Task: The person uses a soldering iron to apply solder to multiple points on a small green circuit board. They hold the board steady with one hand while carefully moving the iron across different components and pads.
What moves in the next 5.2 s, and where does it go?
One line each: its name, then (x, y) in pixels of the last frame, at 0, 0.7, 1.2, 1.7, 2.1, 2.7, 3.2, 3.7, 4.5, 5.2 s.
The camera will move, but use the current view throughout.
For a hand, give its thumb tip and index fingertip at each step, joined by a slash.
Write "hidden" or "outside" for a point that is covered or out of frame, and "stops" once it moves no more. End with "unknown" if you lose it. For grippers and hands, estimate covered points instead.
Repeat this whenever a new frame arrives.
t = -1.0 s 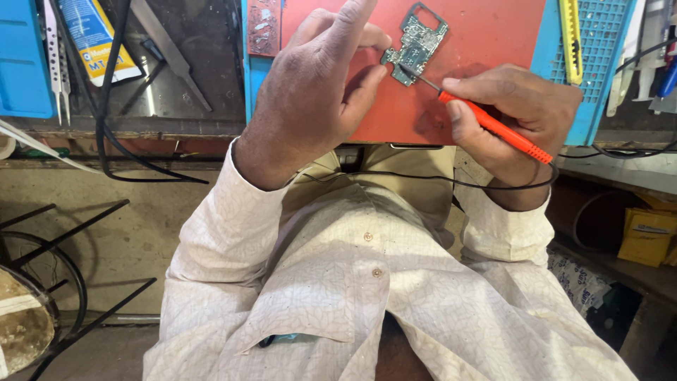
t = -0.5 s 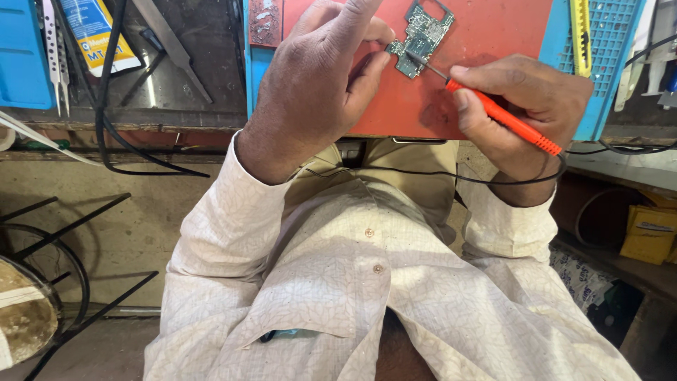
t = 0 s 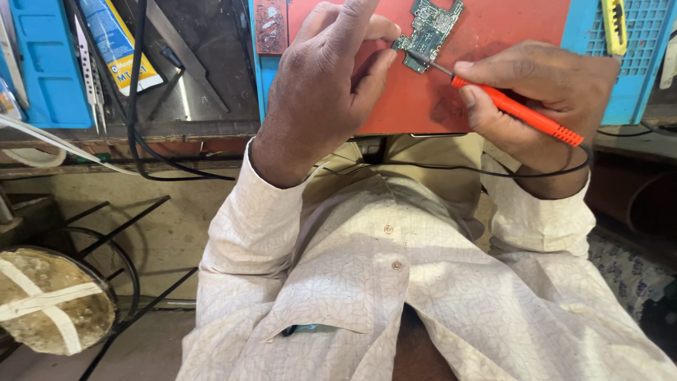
orange soldering iron: (500, 101) (513, 96) (507, 94) (507, 91) (540, 90) (579, 116) (543, 136) (522, 116) (512, 106) (510, 109)
small green circuit board: (429, 32) (439, 33) (439, 32) (442, 31) (449, 35) (451, 56) (452, 64) (444, 52) (438, 42) (441, 44)
left hand: (386, 55)/outside (390, 59)/outside (392, 60)/outside (394, 58)/outside (403, 58)/outside (425, 94)/outside (432, 108)/(419, 4) (440, 99)/(410, 4) (436, 95)/outside (436, 92)/outside
right hand: (475, 85)/(472, 70) (482, 84)/(481, 69) (479, 83)/(477, 70) (478, 81)/(477, 65) (505, 76)/(507, 56) (551, 88)/(544, 69) (507, 109)/(520, 92) (491, 95)/(500, 81) (480, 93)/(491, 74) (476, 91)/(487, 72)

